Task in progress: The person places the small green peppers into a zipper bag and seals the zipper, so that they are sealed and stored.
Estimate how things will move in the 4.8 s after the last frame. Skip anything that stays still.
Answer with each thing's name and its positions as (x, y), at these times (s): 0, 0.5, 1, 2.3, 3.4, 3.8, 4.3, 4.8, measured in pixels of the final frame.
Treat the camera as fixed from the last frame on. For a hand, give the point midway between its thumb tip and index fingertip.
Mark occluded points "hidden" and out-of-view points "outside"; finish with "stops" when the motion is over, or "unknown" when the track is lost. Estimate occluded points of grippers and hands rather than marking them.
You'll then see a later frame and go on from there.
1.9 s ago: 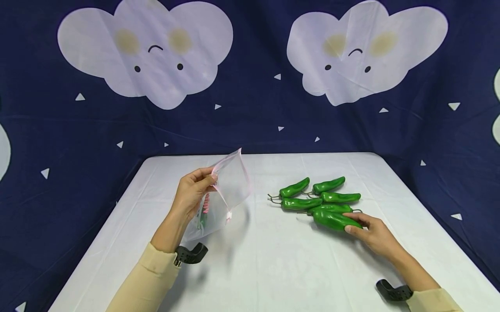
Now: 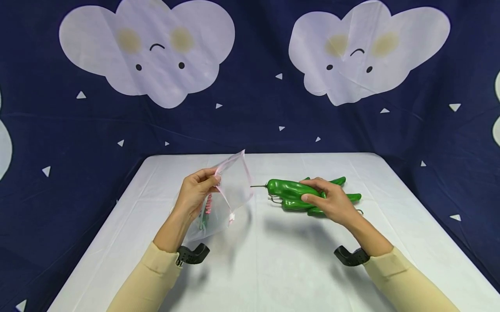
small green pepper: (293, 190) (276, 190) (266, 188) (247, 184) (218, 211) stops
right hand: (302, 190) (284, 189) (271, 186) (251, 181) (239, 185) (251, 186) (269, 190) (286, 196)

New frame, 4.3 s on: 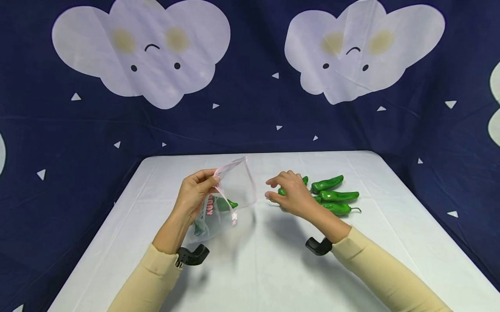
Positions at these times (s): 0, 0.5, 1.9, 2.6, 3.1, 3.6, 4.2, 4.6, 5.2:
small green pepper: (330, 208) (330, 208) (330, 208) (330, 210) (331, 213) (332, 215) (329, 206) (322, 204) (301, 197)
right hand: (267, 190) (283, 196) (329, 203) (340, 206) (342, 212) (343, 214) (342, 208) (333, 205) (314, 198)

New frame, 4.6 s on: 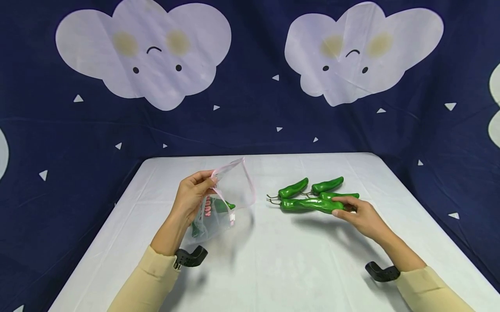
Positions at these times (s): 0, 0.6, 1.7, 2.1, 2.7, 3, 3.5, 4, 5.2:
small green pepper: (322, 205) (301, 198) (265, 187) (257, 185) (248, 185) (245, 185) (241, 185) (234, 186) (226, 207)
right hand: (333, 206) (314, 199) (277, 187) (268, 185) (257, 184) (252, 184) (245, 185) (239, 185) (248, 186)

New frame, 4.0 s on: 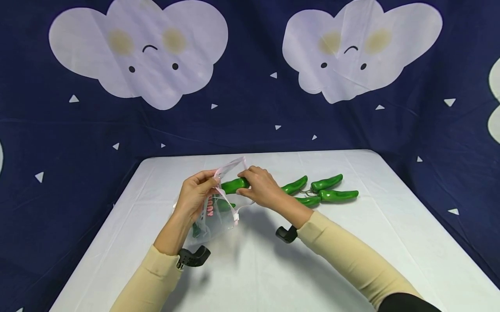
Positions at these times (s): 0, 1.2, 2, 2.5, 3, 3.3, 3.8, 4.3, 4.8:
small green pepper: (233, 185) (224, 206) stops
right hand: (238, 184) (246, 185) (274, 189) (289, 194) (312, 192) (329, 191) (342, 189) (347, 190) (348, 195)

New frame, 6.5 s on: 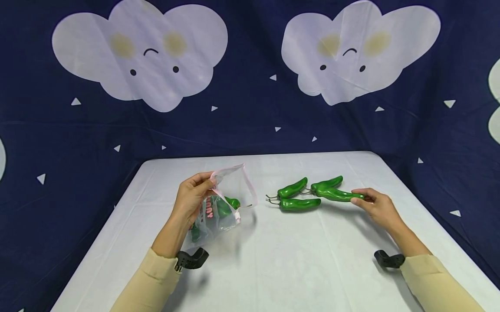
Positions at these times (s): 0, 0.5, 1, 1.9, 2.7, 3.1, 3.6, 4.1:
small green pepper: (338, 194) (325, 191) (309, 189) (276, 190) (256, 192) (248, 192) (241, 193) (236, 193)
right hand: (353, 196) (342, 192) (326, 189) (291, 189) (268, 190) (260, 190) (250, 190) (243, 191)

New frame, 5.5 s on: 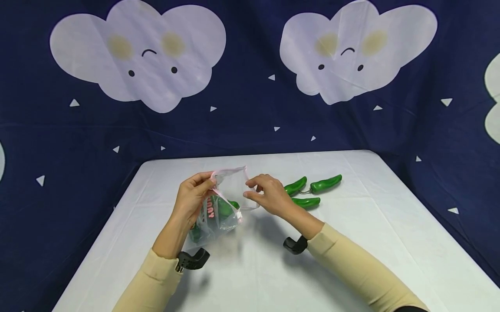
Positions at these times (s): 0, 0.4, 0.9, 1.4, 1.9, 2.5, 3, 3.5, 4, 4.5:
right hand: (246, 190) (259, 192) (276, 191) (289, 193) (301, 194) (308, 197) (309, 200) (309, 202) (311, 202) (314, 202)

